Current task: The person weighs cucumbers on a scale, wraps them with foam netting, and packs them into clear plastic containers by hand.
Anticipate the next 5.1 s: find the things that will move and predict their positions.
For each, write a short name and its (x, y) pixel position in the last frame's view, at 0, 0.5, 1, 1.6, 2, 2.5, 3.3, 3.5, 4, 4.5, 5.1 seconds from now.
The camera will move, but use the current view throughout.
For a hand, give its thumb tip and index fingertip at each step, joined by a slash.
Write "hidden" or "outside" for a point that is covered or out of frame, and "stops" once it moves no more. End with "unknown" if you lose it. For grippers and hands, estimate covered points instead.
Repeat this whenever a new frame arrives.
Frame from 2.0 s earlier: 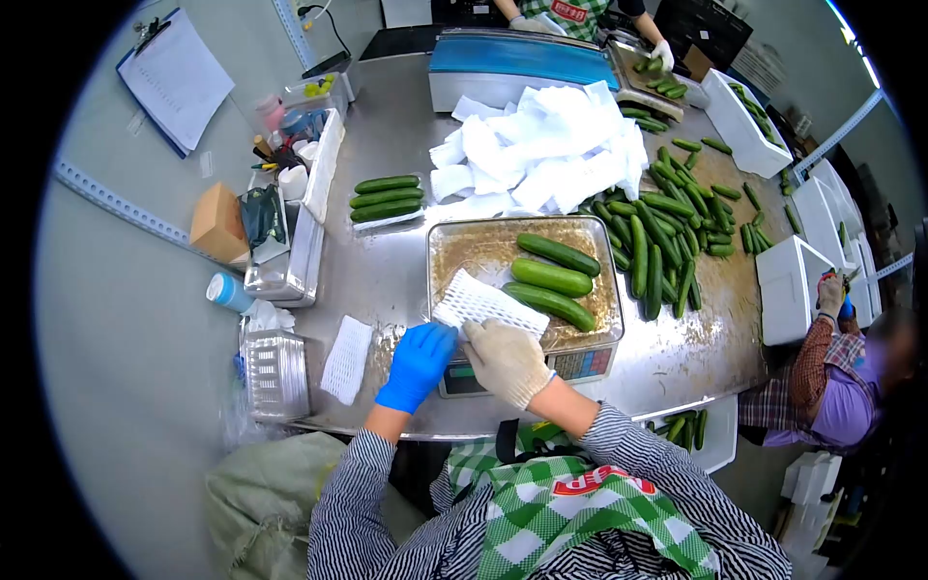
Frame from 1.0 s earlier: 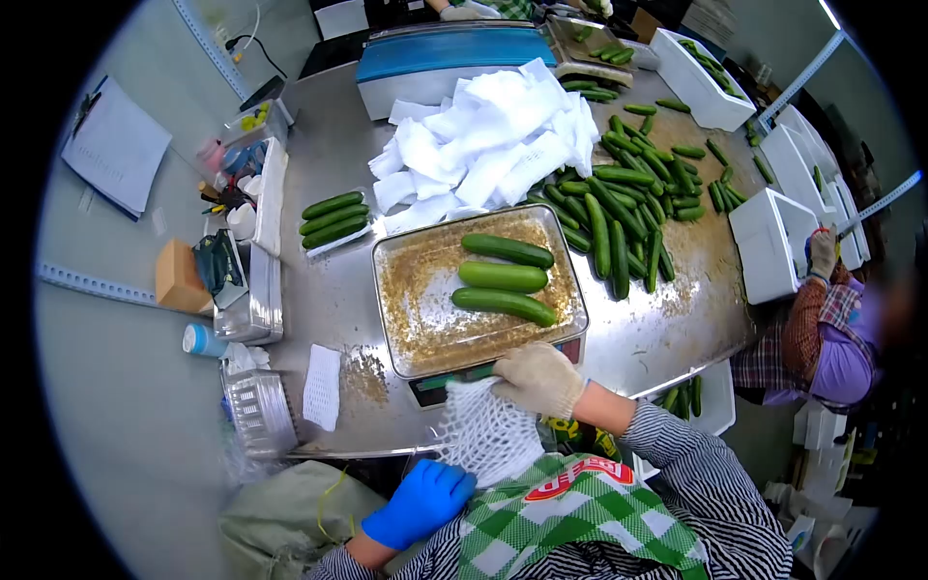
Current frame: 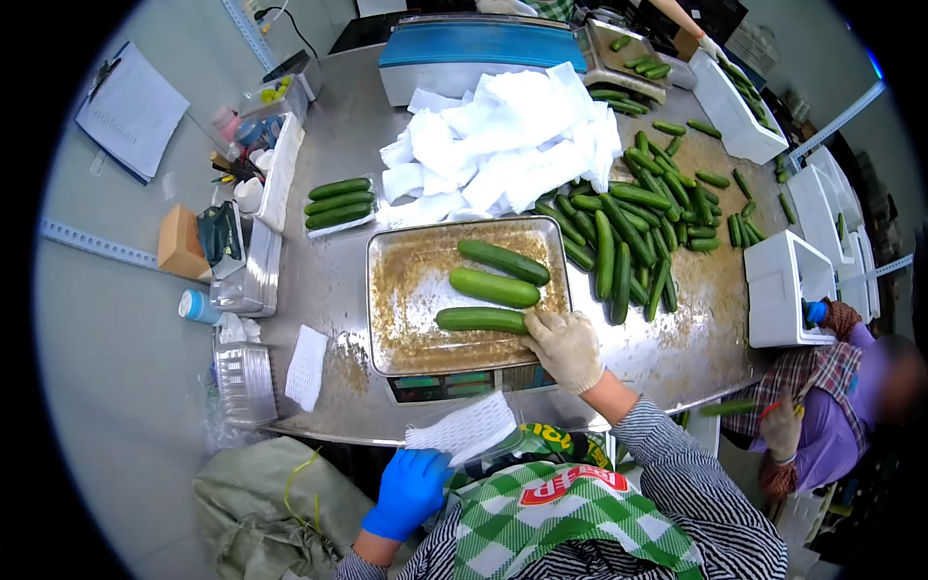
white foam net sleeve: (463, 429) (375, 354) (446, 266) (465, 287) (456, 285) (448, 289) (456, 289) (442, 241) (452, 267) (440, 244) (436, 243)
clear plastic tray: (463, 432) (375, 357) (447, 270) (449, 281) (443, 272) (447, 275) (453, 277) (449, 276) (446, 276) stops
dark green cucumber: (503, 261) (496, 259) (502, 201) (442, 261) (434, 243) (441, 250) (441, 250) (441, 250) (441, 250) (441, 250) (435, 253)
thick light green cucumber: (494, 287) (487, 278) (495, 228) (423, 271) (423, 271) (444, 267) (449, 274) (449, 274) (451, 273) (451, 290) (450, 290)
slightly curved green cucumber: (486, 319) (488, 319) (488, 319) (488, 319) (488, 319) (488, 319) (523, 299) (502, 303) (463, 309) (445, 264) (437, 271)
left hand: (446, 474)/(448, 459) (361, 412)/(359, 395) (429, 303)/(437, 288) (424, 313)/(433, 288) (426, 317)/(434, 290) (431, 314)/(428, 303) (427, 311)/(426, 301) (430, 312)/(429, 301) (433, 309)/(431, 297) (428, 312)/(426, 293) (400, 268)/(385, 264)
right hand: (527, 342)/(531, 317) (496, 295)/(489, 237) (505, 251)/(505, 174) (441, 249)/(453, 243) (454, 253)/(449, 219) (471, 283)/(468, 252) (533, 302)/(542, 261) (437, 301)/(426, 259) (487, 351)/(492, 313) (490, 258)/(482, 250) (467, 254)/(492, 237)

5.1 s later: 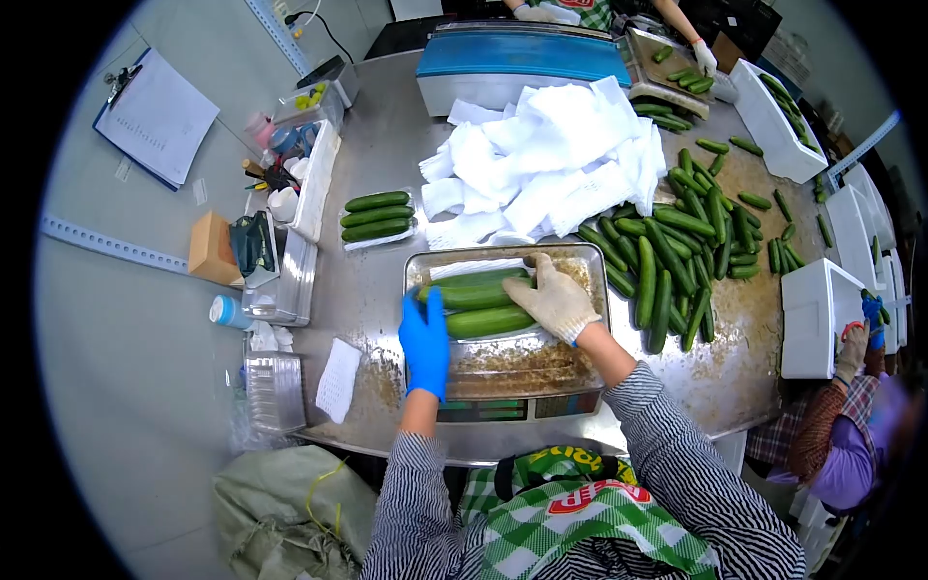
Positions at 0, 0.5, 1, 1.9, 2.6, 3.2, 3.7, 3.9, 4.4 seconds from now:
white foam net sleeve: (476, 270) (476, 262) (478, 262) (389, 234) (336, 216) (349, 239) (354, 225) stops
clear plastic tray: (480, 303) (481, 298) (483, 295) (402, 274) (351, 238) (355, 222) (362, 218) stops
dark green cucumber: (474, 280) (477, 274) (479, 271) (402, 246) (346, 220) (352, 202) stops
thick light green cucumber: (489, 322) (490, 318) (487, 316) (402, 297) (349, 247) (352, 226) (368, 220) stops
slightly curved green cucumber: (476, 297) (478, 296) (484, 293) (408, 269) (356, 235) (353, 214) (361, 205) stops
left hand: (438, 295)/(423, 288) (449, 290)/(427, 270) (448, 297)/(430, 277) (358, 265)/(349, 256) (322, 244)/(321, 244) (338, 255)/(336, 243) (353, 236)/(343, 228) (348, 233)/(343, 226) (345, 233)/(344, 230)
right hand: (508, 286)/(533, 265) (511, 282)/(529, 259) (518, 285)/(533, 257) (430, 265)/(469, 234) (364, 219)/(382, 200) (377, 237)/(360, 190) (384, 230)/(369, 186) (385, 230)/(372, 186) (390, 235)/(364, 191)

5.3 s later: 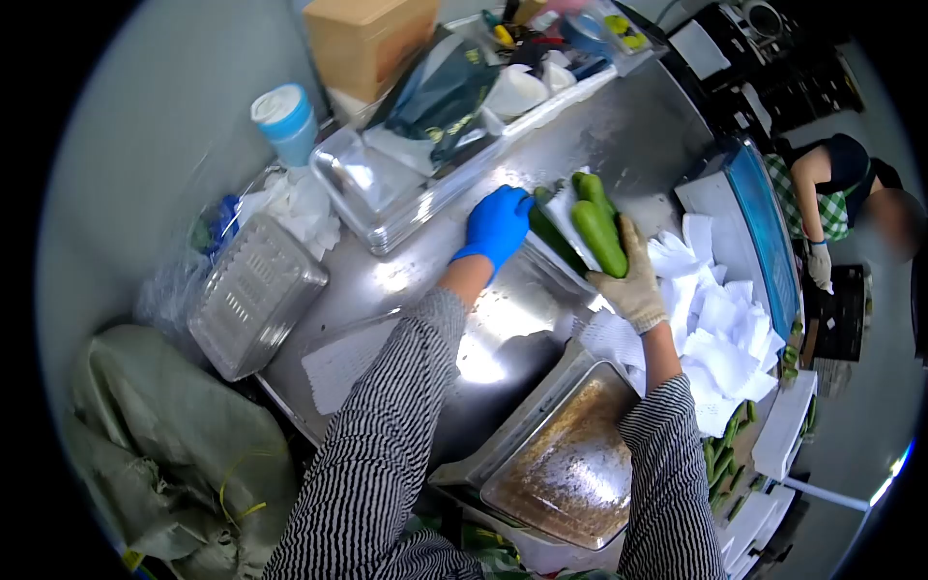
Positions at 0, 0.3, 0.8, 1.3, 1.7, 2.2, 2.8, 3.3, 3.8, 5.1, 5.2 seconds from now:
white foam net sleeve: (568, 217) (553, 239) (572, 257) (566, 248) (559, 242) (596, 232) (612, 201) (620, 170) (615, 161) stops
clear plastic tray: (590, 229) (579, 236) (596, 238) (585, 226) (584, 226) (602, 233) (618, 196) (626, 165) (619, 160) stops
dark green cucumber: (592, 190) (597, 204) (618, 213) (606, 202) (603, 205) (619, 213) (634, 175) (640, 148) (632, 138) stops
thick light green cucumber: (599, 238) (583, 245) (594, 253) (587, 243) (583, 243) (601, 254) (612, 195) (621, 163) stops
slightly curved green cucumber: (599, 203) (591, 219) (604, 225) (594, 216) (594, 221) (613, 234) (628, 187) (633, 157) (627, 147) stops
thick dark green cucumber: hidden hidden hidden hidden hidden hidden hidden hidden hidden (724, 501) (707, 525)
left hand: (529, 204)/(525, 201) (520, 211)/(526, 198) (553, 266)/(558, 195) (580, 199)/(552, 174) (558, 181)/(532, 185) (577, 288)/(615, 211) (584, 213)/(630, 169) (583, 174)/(635, 136) (665, 386)/(711, 363) (728, 500)/(723, 495) (730, 501)/(723, 491)
right hand: (591, 274)/(624, 216) (588, 284)/(623, 217) (599, 289)/(631, 218) (598, 281)/(633, 215) (598, 273)/(658, 231) (703, 368)/(735, 334) (669, 526)/(699, 512) (657, 543)/(677, 533) (712, 493)/(727, 486) (722, 522)/(716, 513) (717, 528)/(710, 520)

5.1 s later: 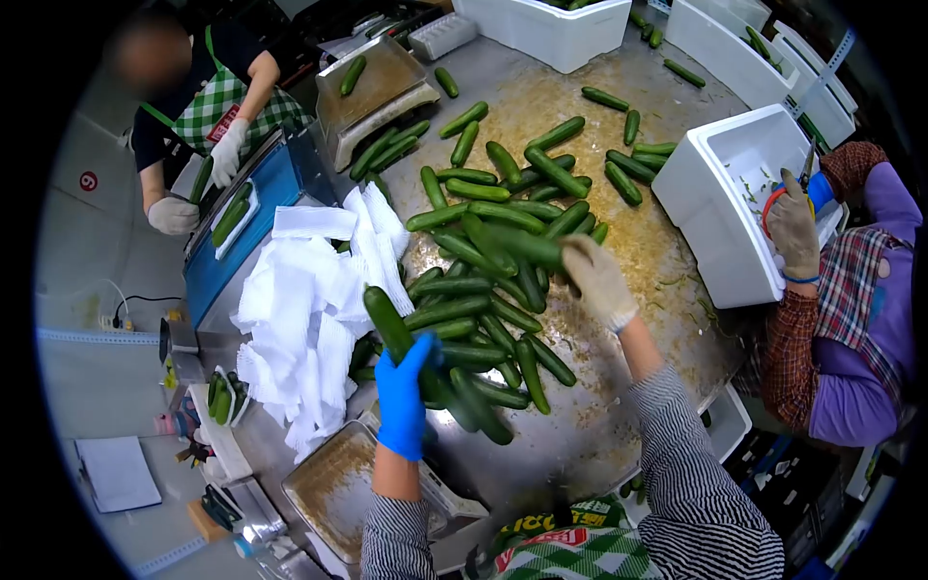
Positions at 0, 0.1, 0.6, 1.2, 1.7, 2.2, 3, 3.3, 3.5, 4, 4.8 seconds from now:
slim green cucumber: (394, 333) (403, 344) (390, 438) (335, 516) (342, 513) (344, 516) (346, 527) stops
thick dark green cucumber: (522, 245) (502, 348) (421, 437) (359, 519) stops
short green cucumber: hidden hidden (487, 241) (389, 502) (381, 508) (381, 508) (381, 508) (381, 508) (381, 508) (377, 508) (426, 527)
long light green cucumber: (440, 390) (440, 390) (440, 390) (440, 390) (440, 390) (440, 390) (419, 384) (395, 509) (396, 515) (365, 506) (359, 520)
long dark green cucumber: hidden hidden hidden (438, 364) (439, 359) (479, 368) (492, 322) stops
left hand: (425, 338)/(426, 337) (422, 338)/(432, 323) (412, 451)/(414, 417) (352, 517)/(340, 510) (354, 523)/(340, 517) (354, 526)/(338, 521) (338, 564)/(332, 561) (339, 577)/(334, 573) outside outside (348, 556)/(330, 553)
right hand: (564, 252)/(559, 249) (533, 310)/(527, 307) (497, 266)/(488, 238) (372, 495)/(367, 468) (459, 367)/(469, 351) (478, 377)/(475, 374) (400, 413)/(414, 382) (369, 526)/(374, 495) (373, 519)/(379, 505) (383, 536)/(386, 515) (426, 548)/(406, 541)

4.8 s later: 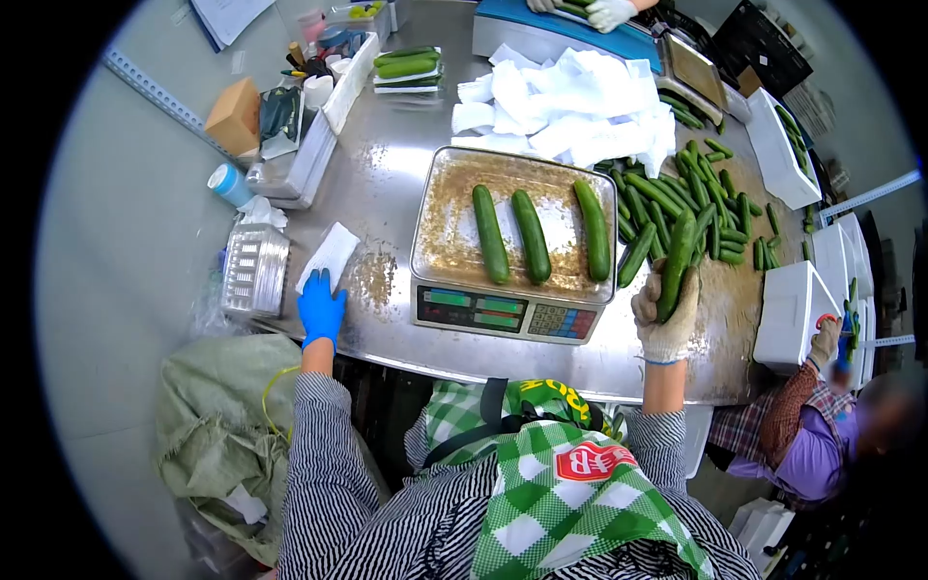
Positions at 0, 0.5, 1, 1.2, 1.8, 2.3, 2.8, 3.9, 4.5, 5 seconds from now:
slim green cucumber: (490, 233) (490, 233) (490, 233) (494, 221) (510, 214) (502, 218) (502, 218) (624, 284) (627, 272) (627, 272)
thick dark green cucumber: (531, 235) (531, 235) (531, 235) (533, 231) (536, 229) (535, 230) (516, 235) (508, 221) (535, 234) (535, 239)
short green cucumber: (676, 265) (657, 271) (640, 239) (593, 213) (655, 249) (660, 260) (655, 259) (636, 270) (639, 281) (639, 281)
long light green cucumber: (594, 229) (594, 229) (594, 229) (594, 229) (594, 229) (594, 229) (594, 229) (594, 229) (594, 229) (569, 222)
dark green cucumber: (637, 255) (637, 255) (637, 255) (637, 255) (641, 252) (645, 248) (581, 230) (581, 230) (576, 229) (589, 216)
left hand: (340, 292)/(324, 271) (333, 298)/(324, 291) (478, 253)/(446, 221) (547, 259)/(511, 215) (537, 242)/(518, 211) (497, 252)/(481, 224) (519, 266)/(508, 260) (547, 276)/(539, 249) (543, 266)/(526, 247) (378, 262)/(361, 243)
right hand: (695, 269)/(659, 261) (665, 282)/(655, 272) (642, 250)/(647, 248) (608, 233)/(624, 224) (654, 251)/(663, 255) (653, 256)/(657, 252) (646, 257)/(644, 262) (627, 279)/(638, 271) (585, 242)/(594, 224) (591, 235)/(613, 210)

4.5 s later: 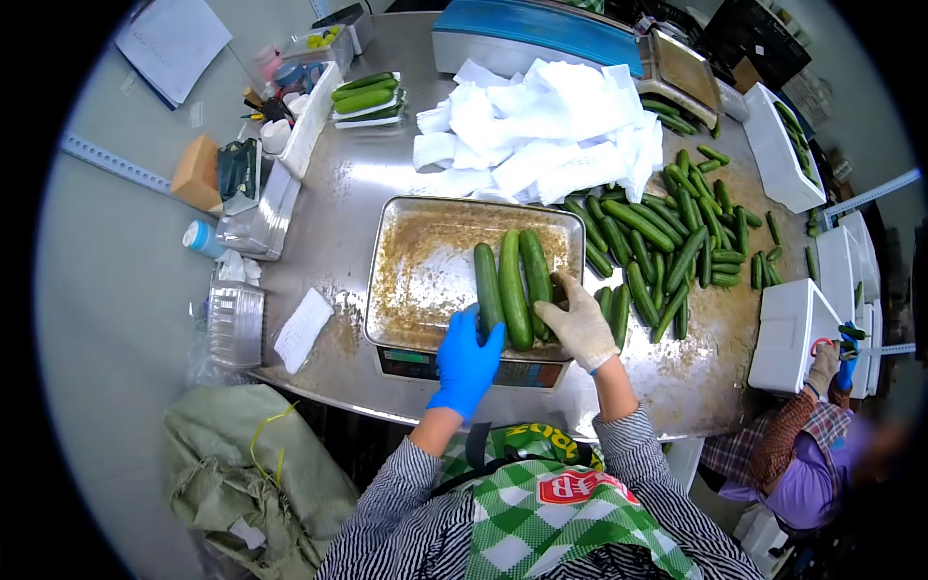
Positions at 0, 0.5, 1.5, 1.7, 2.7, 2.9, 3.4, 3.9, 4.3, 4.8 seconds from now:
dark green cucumber: (536, 281) (550, 267) stops
clear plastic tray: hidden hidden hidden (231, 320) (318, 247) (421, 242) (439, 269) (443, 301) (466, 332) (458, 393)
white foam net sleeve: hidden hidden hidden hidden (540, 117) (460, 173) (573, 232) (456, 267) (463, 313) (466, 394)
left hand: (497, 327)/(480, 306) (339, 323)/(321, 305) (294, 327)/(283, 314) (196, 284)/(175, 282) (299, 253)/(306, 245) (404, 225)/(415, 219) (395, 258)/(397, 248) (420, 291)/(431, 278) (428, 335)/(393, 289) (422, 425)/(450, 407)
right hand: (540, 304)/(555, 276) (547, 295)/(573, 264) (544, 304)/(563, 267) (545, 304)/(562, 266) (547, 103)/(542, 86) (482, 202)/(477, 179) (584, 259)/(601, 239) (432, 362)/(422, 338) (503, 315)/(511, 297) (494, 366)/(487, 339)

